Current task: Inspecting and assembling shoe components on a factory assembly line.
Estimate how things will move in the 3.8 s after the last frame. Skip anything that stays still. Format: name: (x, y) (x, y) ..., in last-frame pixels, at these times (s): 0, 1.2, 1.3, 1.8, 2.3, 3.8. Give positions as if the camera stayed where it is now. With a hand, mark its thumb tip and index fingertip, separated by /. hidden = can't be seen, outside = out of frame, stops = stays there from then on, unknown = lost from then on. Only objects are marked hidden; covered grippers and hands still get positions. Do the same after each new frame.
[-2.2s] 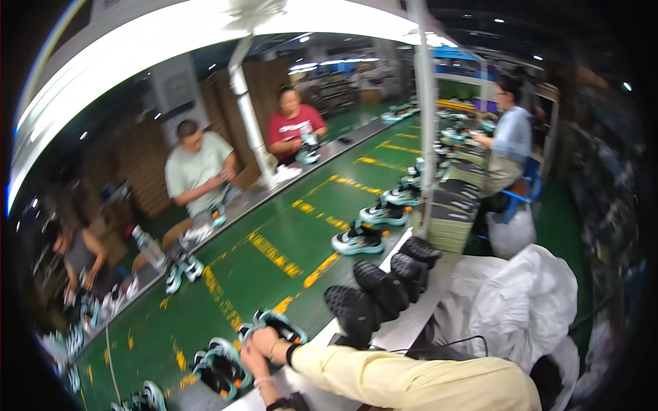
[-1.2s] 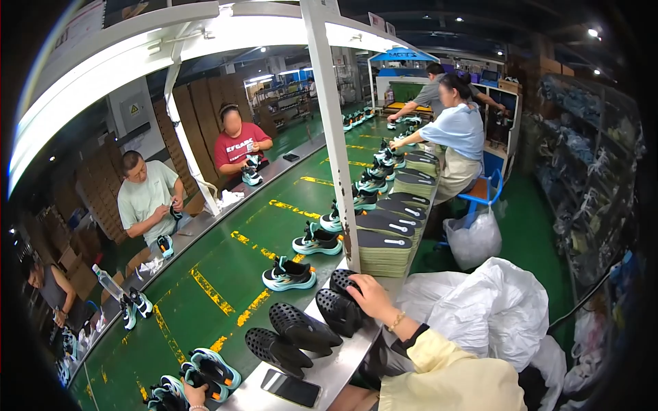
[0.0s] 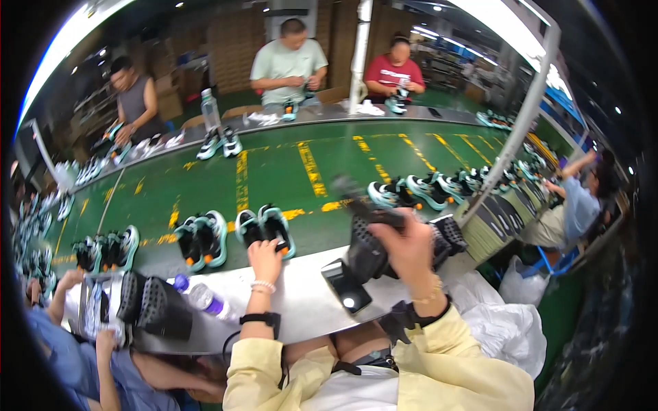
left hand: (277, 255)/(276, 245) (282, 254)/(278, 247) (277, 253)/(273, 247) (275, 241)/(276, 237) (295, 253)/(293, 255) (296, 257)/(296, 257)
right hand: (372, 228)/(387, 218) (276, 227)/(277, 227) (270, 234)/(273, 232) (336, 307)/(337, 309) (324, 312)/(328, 318) (331, 320)/(329, 320)

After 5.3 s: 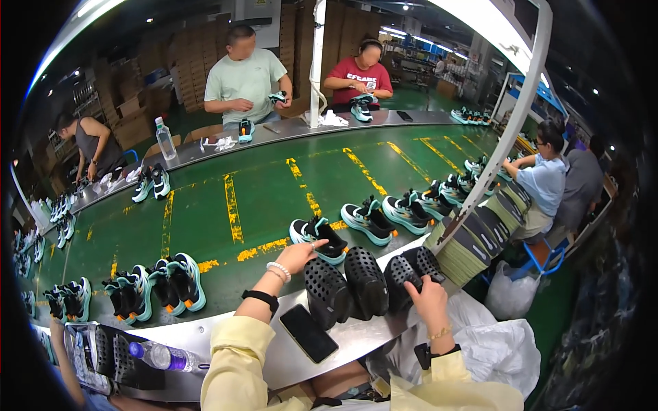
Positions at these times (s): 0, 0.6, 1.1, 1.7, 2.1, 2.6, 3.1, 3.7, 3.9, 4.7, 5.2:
black and mint sneaker: (319, 239) (261, 264) (247, 274) (247, 272) (249, 272) (246, 275) (241, 278) (242, 286) (242, 286) (253, 270) (313, 232)
black perforated shoe insert: (428, 264) (428, 264) (416, 264) (248, 280) (249, 268) hidden hidden hidden hidden hidden hidden
left hand: (316, 254)/(325, 239) (272, 284)/(258, 272) (241, 311)/(235, 300) (240, 265)/(229, 252) (240, 250)/(242, 256) (238, 259)/(241, 265) (238, 269)/(227, 255) (246, 299)/(245, 295) (252, 316)/(251, 311) (265, 279)/(262, 253) (335, 251)/(340, 227)
right hand: (406, 283)/(422, 281) (407, 282)/(426, 282) (414, 275)/(433, 277) (246, 284)/(275, 279) (246, 265)/(260, 259) (247, 260)/(252, 265) (251, 348)/(255, 348) (284, 410)/outside (306, 388)/(303, 391) (402, 304)/(393, 312) (397, 308)/(394, 312)

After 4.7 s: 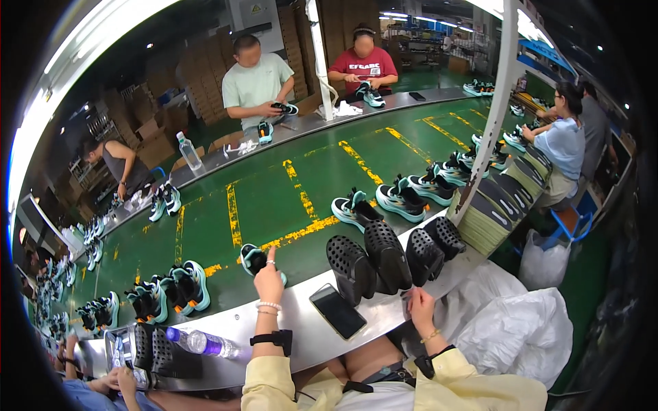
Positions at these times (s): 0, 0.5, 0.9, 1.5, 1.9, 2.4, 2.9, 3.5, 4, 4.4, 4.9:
black and mint sneaker: (261, 264) (316, 220) (317, 219) (281, 241) (253, 265) (251, 258) (249, 263) (240, 268) stops
black and mint sneaker: (356, 212) (356, 212) (356, 212) (309, 242) (284, 259) (282, 257) (278, 259) (271, 257) (268, 258) (271, 257) (265, 258)
black perforated shoe insert: (445, 235) (445, 235) (445, 235) (445, 235) (451, 230) (453, 227) (303, 261) (276, 256) hidden hidden hidden
left hand: (275, 273)/(269, 247) (343, 238)/(343, 213) (358, 240)/(361, 215) (309, 269)/(297, 252) (297, 276)/(277, 264) (281, 275)/(274, 261) (286, 282)/(282, 268) (288, 283)/(280, 276) (285, 281)/(278, 273) (289, 282)/(282, 274) (275, 276)/(269, 268)
right hand: (414, 288)/(406, 296) (411, 293)/(408, 297) (412, 291)/(409, 295) (441, 261)/(441, 257) (457, 242)/(464, 230) (459, 239)/(469, 225) (312, 268)/(327, 259) (274, 260)/(278, 260) (276, 257)/(278, 255) (274, 261)/(275, 259) (308, 290)/(307, 290)

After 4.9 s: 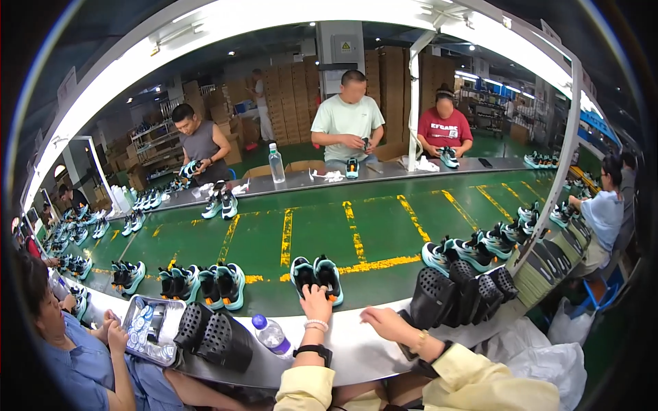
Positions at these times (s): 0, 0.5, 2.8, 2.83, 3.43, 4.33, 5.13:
left hand: (330, 299)/(327, 290) (349, 310)/(348, 310) (355, 309)/(358, 312) (355, 309)/(359, 312) (360, 309)/(361, 311) (366, 308)/(368, 311) (418, 271)/(420, 264)
right hand: (366, 316)/(363, 317) (406, 357)/(400, 361) (416, 359)/(411, 351) (416, 359)/(411, 351) (419, 359)/(413, 354) (424, 356)/(420, 349) (431, 352)/(427, 352)

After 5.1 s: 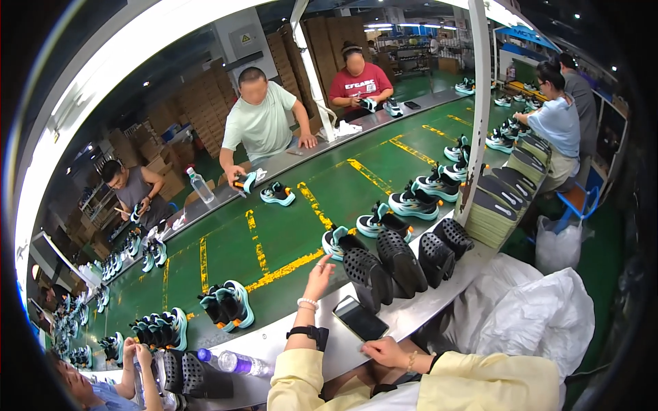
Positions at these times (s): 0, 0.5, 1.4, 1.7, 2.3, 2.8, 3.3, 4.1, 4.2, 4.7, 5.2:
black and mint sneaker: (340, 242) (339, 246) (308, 274) (309, 274) (304, 272) (302, 269) (308, 271) stops
black and mint sneaker: (382, 223) (382, 223) (382, 223) (382, 223) (382, 223) (382, 223) (382, 223) (382, 223) (382, 223) (381, 220) (362, 242)
black perforated shoe insert: (453, 236) (453, 236) (461, 227) (464, 225) (324, 266) (324, 267) hidden hidden hidden hidden hidden
black perforated shoe insert: hidden hidden hidden hidden hidden (461, 222) (461, 222) (476, 217) (470, 216) (476, 216) (477, 216)
left hand: (328, 264)/(331, 255) (352, 269)/(344, 260) (327, 290)/(313, 279) (327, 288)/(311, 276) (327, 285)/(302, 276) (331, 286)/(315, 275) (333, 286)/(323, 279) (360, 257)/(345, 242) (364, 250)/(352, 233) (383, 239)/(383, 221) (377, 255)/(358, 243)
right hand: (364, 349)/(362, 349) (370, 349)/(369, 350) (452, 243)/(464, 243) (451, 247)/(467, 245) (314, 267)/(334, 260) (311, 269)/(320, 267) (314, 266)/(323, 263) (486, 214)/(487, 209) (481, 219)/(482, 212) (481, 228)/(489, 214) (483, 229)/(489, 212)

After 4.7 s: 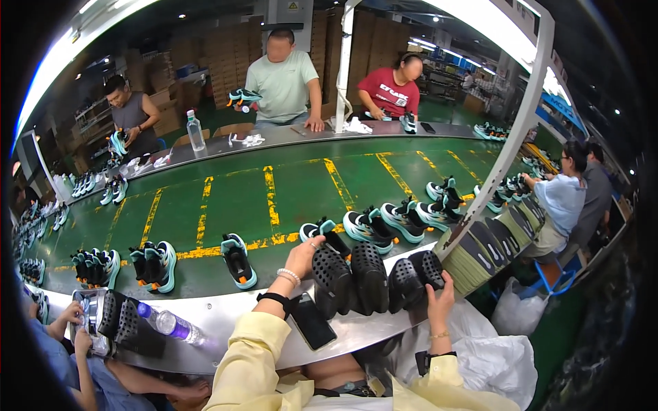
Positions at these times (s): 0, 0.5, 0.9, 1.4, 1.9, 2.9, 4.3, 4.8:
black and mint sneaker: (237, 260) (237, 260) (232, 261) (223, 263) (222, 262) (223, 257) (216, 261) (216, 261)
black and mint sneaker: (323, 236) (298, 251) (269, 257) (251, 257) (249, 255) (247, 253) (239, 258) (239, 258)
black and mint sneaker: (368, 230) (368, 230) (368, 230) (368, 230) (368, 230) (368, 230) (368, 230) (354, 229)
black perforated shoe insert: (429, 269) (431, 268) (456, 241) (267, 248) (253, 252) hidden hidden hidden
left hand: (318, 257)/(324, 238) (306, 271)/(293, 250) (287, 277)/(266, 258) (257, 277)/(250, 268) (259, 283)/(251, 273) (247, 283)/(242, 273) (330, 257)/(339, 241) (354, 255)/(358, 236)
right hand: (427, 285)/(442, 274) (431, 285)/(445, 270) (448, 262)/(462, 252) (260, 265)/(276, 258) (249, 260)/(255, 256) (239, 253)/(242, 254) (424, 285)/(431, 275) (429, 285)/(435, 283)

